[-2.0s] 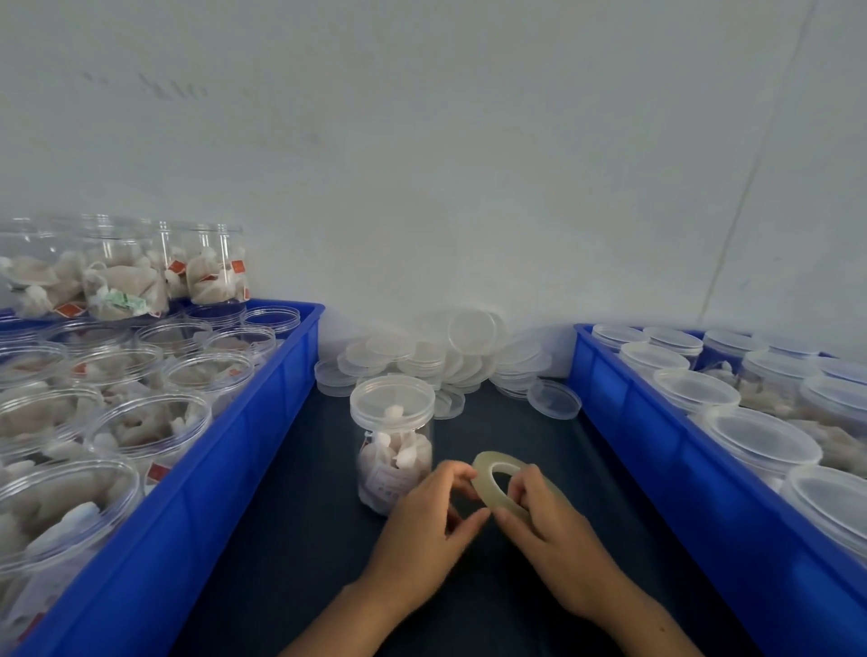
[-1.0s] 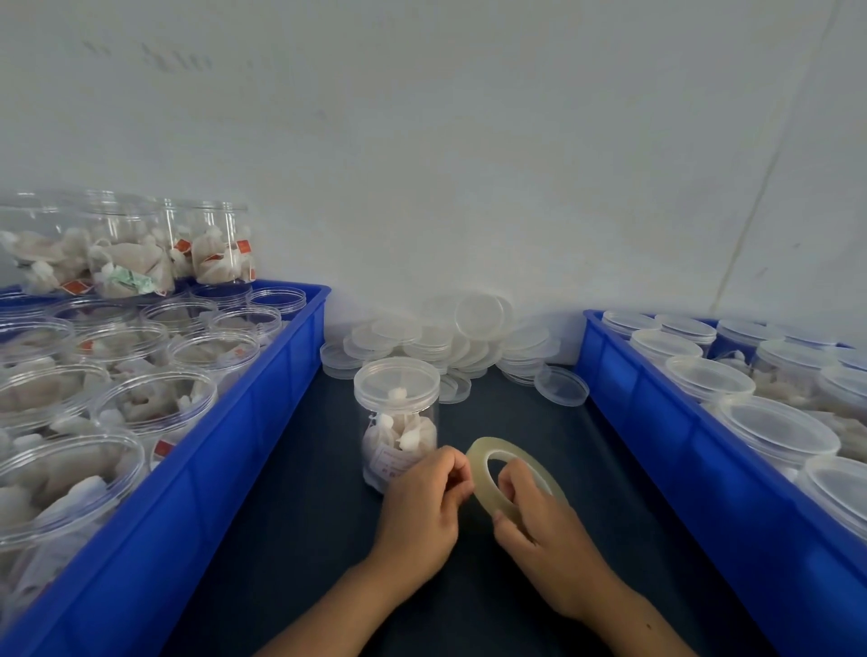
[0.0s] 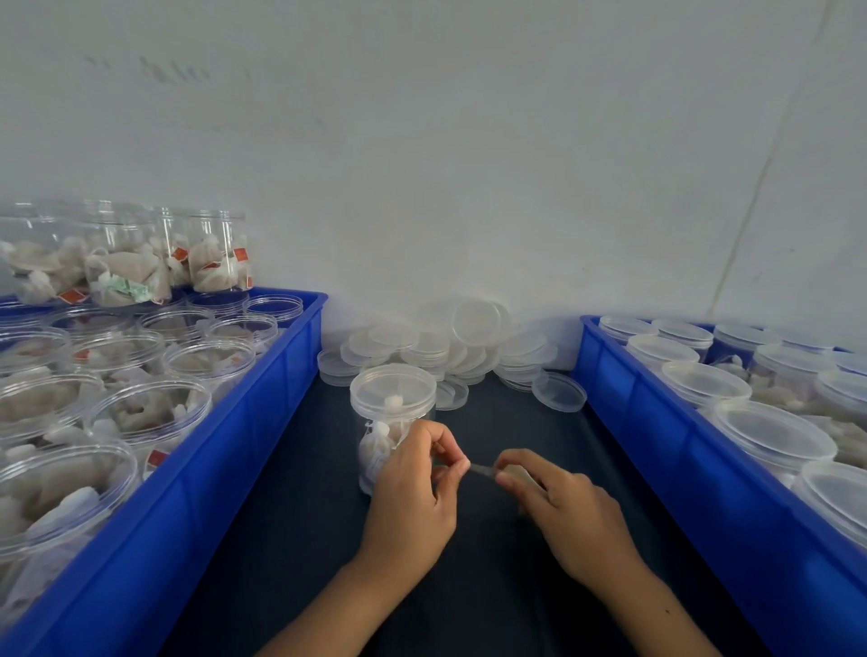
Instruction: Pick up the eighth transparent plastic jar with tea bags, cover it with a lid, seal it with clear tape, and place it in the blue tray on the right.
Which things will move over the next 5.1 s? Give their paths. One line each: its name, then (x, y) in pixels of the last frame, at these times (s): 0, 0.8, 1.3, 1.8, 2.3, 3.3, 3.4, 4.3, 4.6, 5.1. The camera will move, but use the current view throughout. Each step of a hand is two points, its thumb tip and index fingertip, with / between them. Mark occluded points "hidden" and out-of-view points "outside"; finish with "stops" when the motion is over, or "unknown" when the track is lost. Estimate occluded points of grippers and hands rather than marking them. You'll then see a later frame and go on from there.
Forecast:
clear lidded jar of tea bags: (387, 428) (394, 436) (413, 454) (408, 460) (411, 463) (418, 466) (417, 467) (406, 468) (399, 472) (398, 476)
roll of clear tape: (523, 478) (518, 382) (477, 386) (468, 391) (467, 389) hidden hidden hidden (468, 432) (494, 418)
left hand: (460, 459)/(459, 453) (430, 455)/(362, 370) (431, 437)/(395, 365) (420, 405)/(411, 380) (410, 399)/(414, 388) (419, 407)/(423, 399) (417, 407)/(420, 399) (432, 418)/(403, 392) (428, 428)/(408, 397) (416, 431)/(385, 395)
right hand: (499, 469)/(495, 468) (476, 403)/(483, 421) (450, 386)/(460, 409) (437, 388)/(443, 412) (443, 391)/(453, 414) (473, 411)/(467, 399) (478, 417)/(465, 361) (450, 415)/(470, 443) (464, 418)/(496, 469) (456, 419)/(485, 455)

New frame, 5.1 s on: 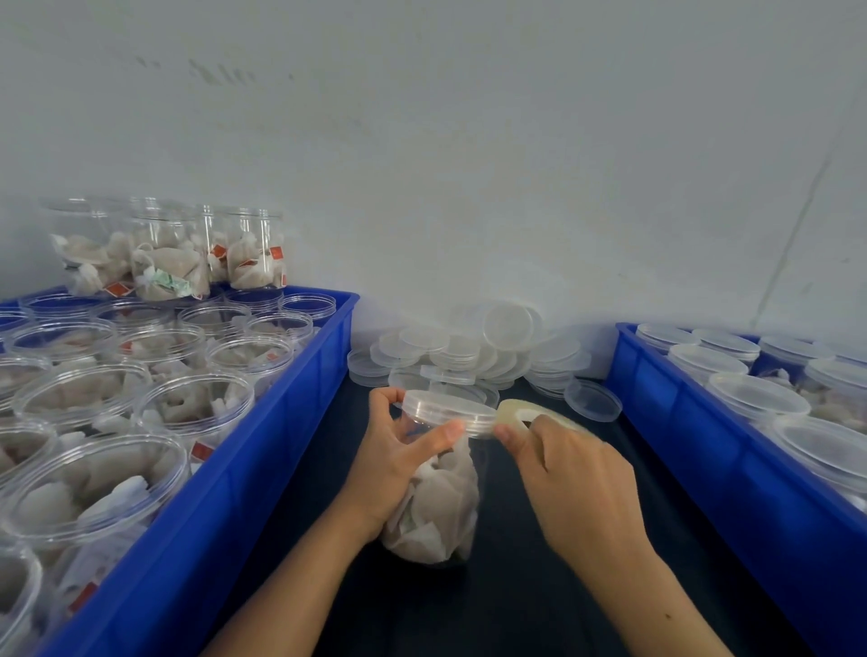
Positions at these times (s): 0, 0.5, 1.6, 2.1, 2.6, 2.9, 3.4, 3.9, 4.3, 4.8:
clear lidded jar of tea bags: (439, 480) (440, 481) (449, 482) (460, 478) (440, 473) (441, 477) (446, 481) (462, 449) (452, 473) (456, 480)
roll of clear tape: (542, 424) (576, 419) hidden hidden (528, 435) (539, 442) (532, 446) (525, 450) (520, 453) (530, 447)
left hand: (459, 434)/(424, 397) (457, 425)/(425, 397) (461, 428)/(445, 410) (508, 427)/(452, 392) (483, 417)/(432, 393) (493, 426)/(446, 398) (478, 428)/(435, 391) (519, 430)/(445, 377) (504, 435)/(437, 383) (507, 447)/(453, 393)
right hand: (504, 423)/(530, 462) (511, 425)/(546, 462) (509, 433)/(488, 395) (498, 431)/(488, 382) (507, 426)/(509, 400) (515, 426)/(517, 403) (510, 424)/(501, 378) (518, 431)/(510, 384) (498, 446)/(502, 400) (518, 436)/(510, 402)

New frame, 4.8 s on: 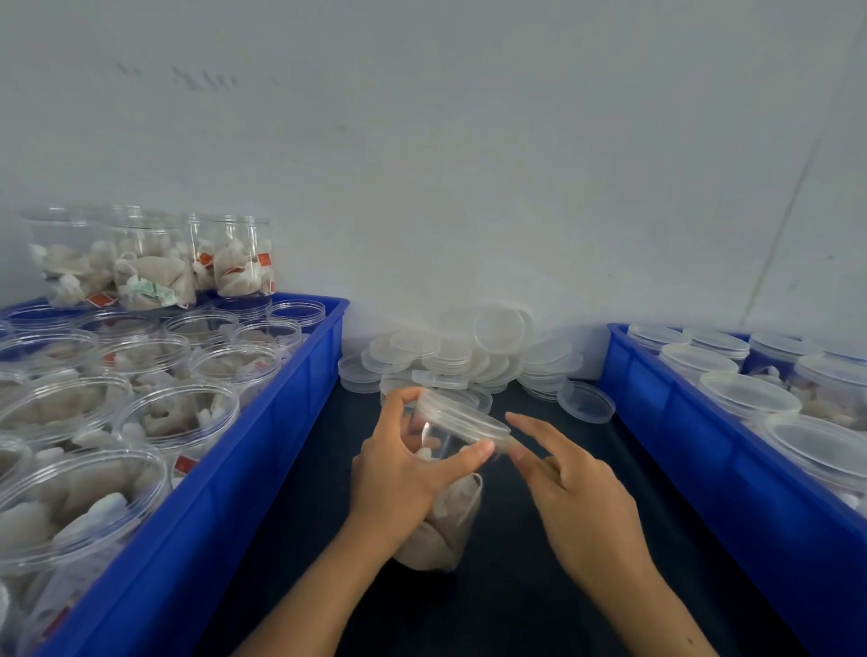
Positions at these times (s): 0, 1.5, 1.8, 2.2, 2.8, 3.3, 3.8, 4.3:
clear lidded jar of tea bags: (446, 488) (441, 487) (435, 485) (442, 494) (448, 462) (432, 482) (435, 491) (440, 484)
roll of clear tape: (522, 452) (531, 440) (525, 445) (521, 447) (515, 451) (509, 454) (525, 467) (507, 470)
left hand: (497, 453)/(443, 399) (491, 444)/(437, 396) (477, 451)/(438, 400) (474, 464)/(454, 411) (518, 458)/(447, 379) (474, 448)/(427, 396) (468, 472)/(438, 406) (488, 472)/(436, 391)
right hand: (509, 442)/(500, 407) (514, 438)/(517, 380) (514, 433)/(505, 390) (512, 437)/(494, 394) (504, 452)/(494, 396) (494, 451)/(506, 404) (494, 455)/(488, 402) (474, 475)/(480, 419)

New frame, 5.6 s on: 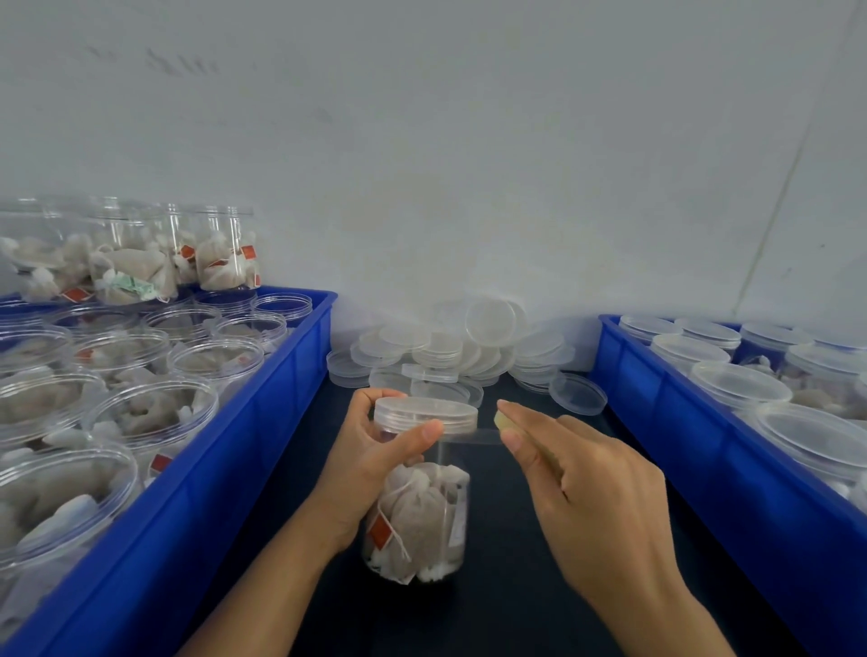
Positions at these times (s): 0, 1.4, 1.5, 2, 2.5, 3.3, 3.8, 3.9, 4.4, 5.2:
clear lidded jar of tea bags: (420, 492) (435, 486) (426, 484) (418, 491) (421, 493) (433, 496) (428, 485) (413, 486) (395, 480) (399, 486)
roll of clear tape: (518, 432) (495, 441) (499, 450) (514, 452) (522, 450) (520, 454) (519, 457) (511, 453) (500, 458) (503, 457)
left hand: (440, 442)/(413, 397) (487, 442)/(421, 388) (474, 436)/(415, 386) (442, 455)/(422, 394) (442, 456)/(429, 399) (439, 411)/(441, 393) (486, 427)/(417, 382) (472, 427)/(411, 389) (416, 428)/(395, 388) (415, 447)/(403, 396)
right hand: (506, 425)/(498, 405) (495, 440)/(484, 401) (485, 439)/(483, 414) (494, 434)/(490, 422) (506, 439)/(491, 396) (501, 442)/(485, 402) (462, 451)/(469, 380) (464, 453)/(471, 370) (467, 456)/(475, 449) (455, 470)/(441, 437)

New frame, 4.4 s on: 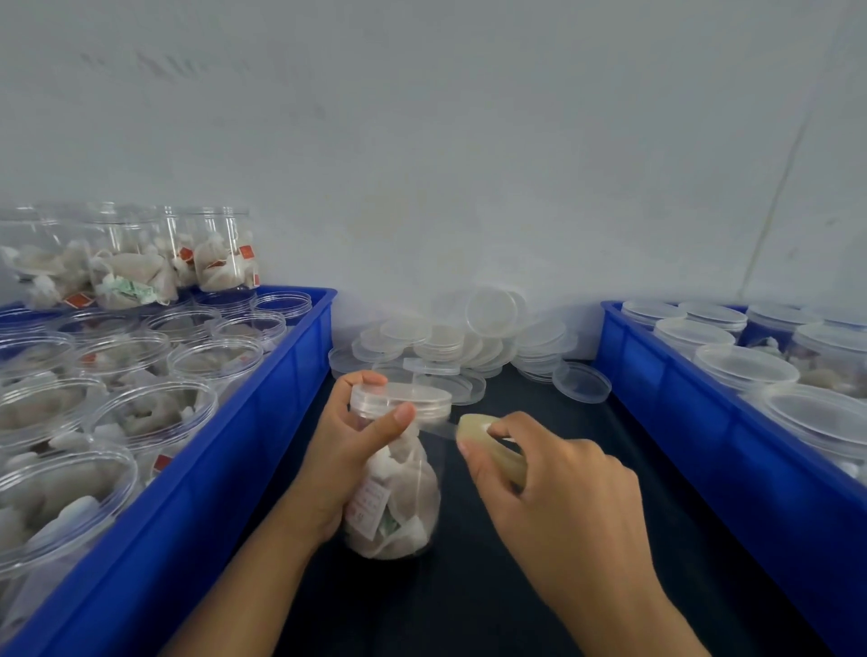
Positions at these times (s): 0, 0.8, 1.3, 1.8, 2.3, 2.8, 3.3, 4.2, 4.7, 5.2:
clear lidded jar of tea bags: (396, 473) (400, 479) (409, 483) (415, 483) (426, 470) (407, 469) (418, 482) (430, 467) (427, 483) (425, 490)
left hand: (414, 420)/(394, 382) (413, 439)/(402, 390) (427, 448)/(412, 391) (431, 445)/(417, 397) (472, 447)/(421, 367) (432, 427)/(405, 384) (432, 456)/(416, 403) (479, 466)/(432, 373) (457, 458)/(426, 397) (443, 473)/(423, 391)
right hand: (463, 446)/(474, 439) (454, 461)/(440, 428) (477, 436)/(465, 384) (471, 451)/(469, 411) (473, 461)/(480, 425) (468, 435)/(506, 497) (473, 434)/(507, 456) (478, 443)/(457, 412) (485, 431)/(504, 374) (478, 434)/(469, 400)

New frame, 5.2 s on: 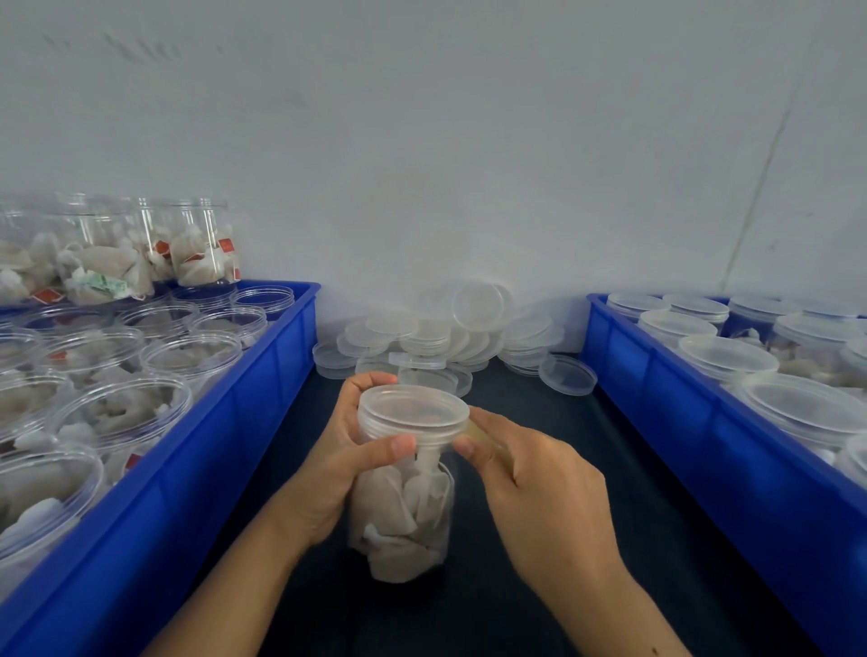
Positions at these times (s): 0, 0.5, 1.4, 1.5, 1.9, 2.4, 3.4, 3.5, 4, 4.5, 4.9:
clear lidded jar of tea bags: (406, 485) (405, 479) (390, 481) (389, 480) (391, 486) (394, 488) (415, 495) (418, 498) (401, 485) (411, 486) (418, 490)
roll of clear tape: (488, 444) (483, 454) (485, 464) (480, 459) (488, 458) (506, 446) (473, 464) (481, 470) (467, 464) (494, 453) (508, 457)
left hand: (423, 466)/(405, 384) (439, 440)/(414, 385) (408, 445)/(401, 384) (405, 441)/(402, 384) (398, 463)/(402, 389) (394, 475)/(408, 396) (486, 493)/(430, 367) (509, 465)/(430, 371) (444, 469)/(451, 401) (449, 482)/(474, 414) (482, 484)/(490, 414)
right hand: (459, 427)/(451, 393) (457, 437)/(442, 393) (433, 450)/(439, 440) (436, 446)/(432, 422) (438, 449)/(436, 436) (478, 448)/(477, 406) (475, 439)/(455, 437) (481, 438)/(454, 426) (451, 478)/(463, 511) (454, 441)/(480, 444) (482, 436)/(471, 407)

